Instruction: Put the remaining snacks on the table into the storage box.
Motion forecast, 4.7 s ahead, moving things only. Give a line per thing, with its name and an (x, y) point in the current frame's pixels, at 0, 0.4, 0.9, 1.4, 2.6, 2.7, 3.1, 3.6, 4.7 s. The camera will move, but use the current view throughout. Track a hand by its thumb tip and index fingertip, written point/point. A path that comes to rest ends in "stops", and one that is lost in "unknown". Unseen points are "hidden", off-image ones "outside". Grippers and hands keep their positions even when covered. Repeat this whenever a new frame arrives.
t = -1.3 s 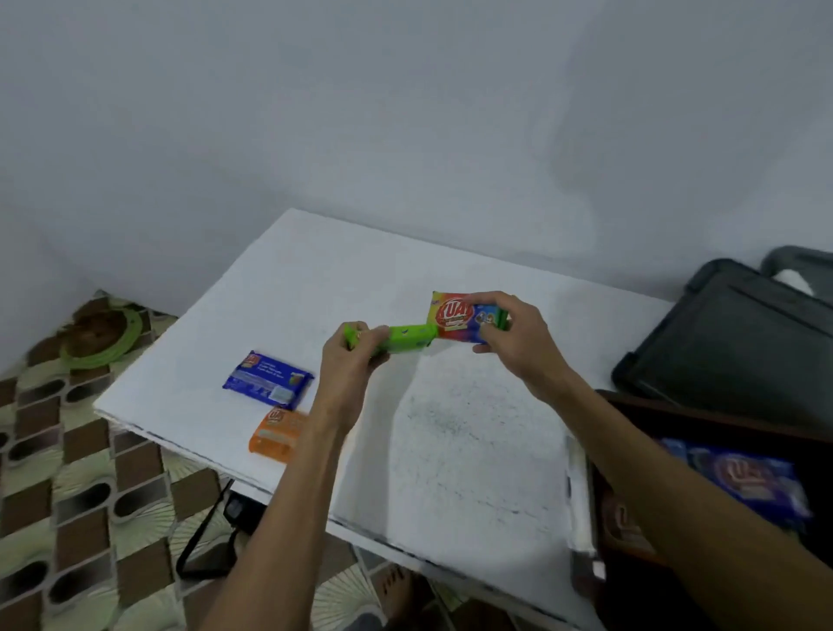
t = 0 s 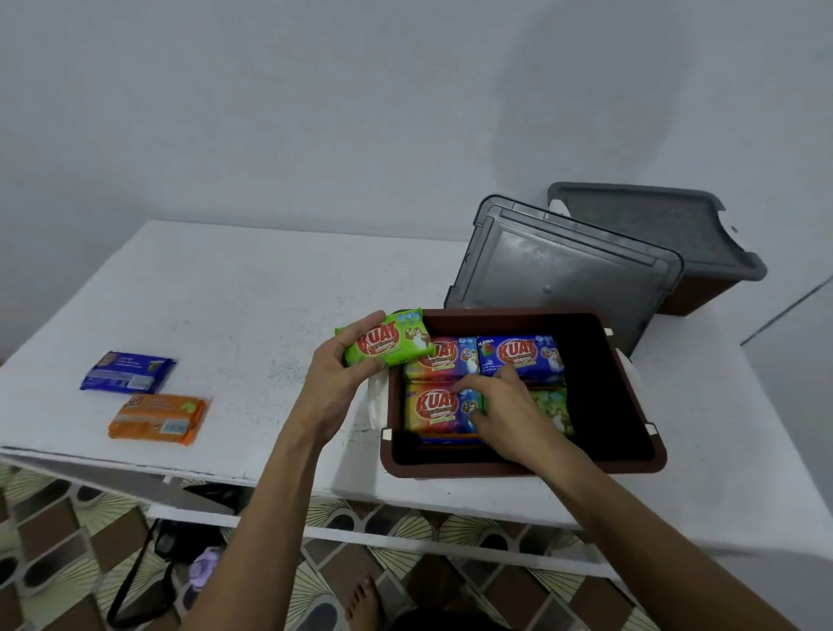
green snack packet: (387, 340) (468, 355) (528, 406) (529, 416) stops
blue snack packet: (128, 372) (128, 372) (128, 372) (128, 372) (150, 351) (164, 350) (283, 321) (394, 342) (512, 370)
orange snack packet: (158, 418) (158, 418) (158, 418) (158, 418) (212, 375) (237, 350) (386, 330) (476, 389) (445, 400)
left hand: (383, 360)/(385, 318) (460, 374)/(466, 324) (427, 372)/(427, 348) (363, 375)/(373, 360) (122, 357)/(144, 348) (136, 350)/(156, 340) (266, 333)/(268, 311) (370, 346)/(367, 316) (442, 367)/(442, 336)
right hand: (472, 408)/(453, 382) (502, 352)/(491, 323) (552, 406)/(538, 391) (449, 377)/(451, 350) (189, 398)/(174, 346) (219, 360)/(202, 327) (392, 336)/(393, 312) (508, 389)/(487, 377) (544, 370)/(532, 349)

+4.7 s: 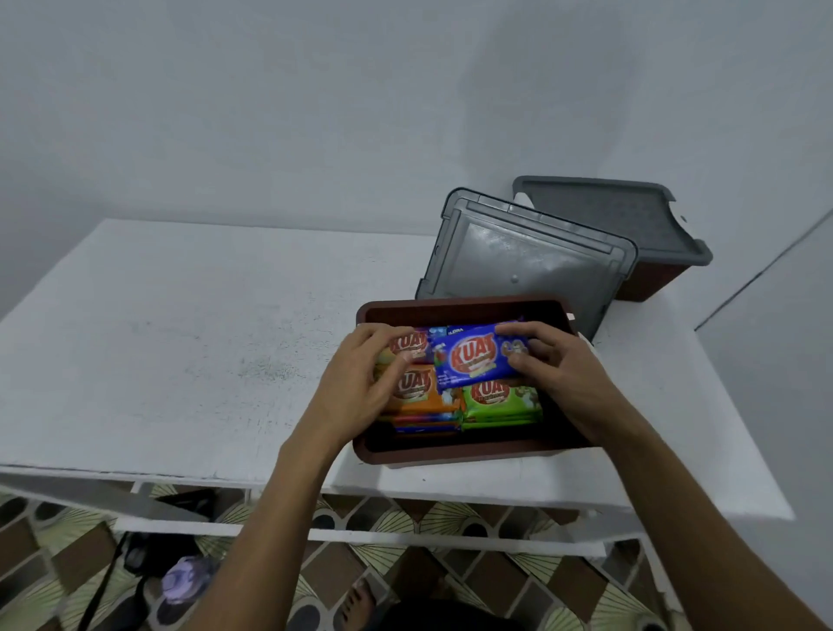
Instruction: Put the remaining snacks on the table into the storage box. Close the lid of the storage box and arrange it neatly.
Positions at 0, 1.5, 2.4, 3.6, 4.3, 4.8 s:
blue snack packet: (479, 354) (496, 383) (496, 383) hidden hidden hidden
gray plastic box lid: (527, 263) (515, 271) (458, 308) (465, 367) (465, 369) (586, 341)
brown storage box: (475, 384) (475, 384) (475, 384) (475, 384) (475, 451) (594, 412)
left hand: (410, 353)/(410, 324) (447, 238)/(432, 232) (363, 281)/(366, 268) (372, 356)/(354, 335) (370, 354)/(372, 327) (525, 308)/(515, 280)
right hand: (508, 352)/(497, 333) (631, 277)/(632, 287) (564, 285)/(553, 285) (580, 358)/(584, 341) (574, 353)/(577, 325) (705, 325)/(704, 302)

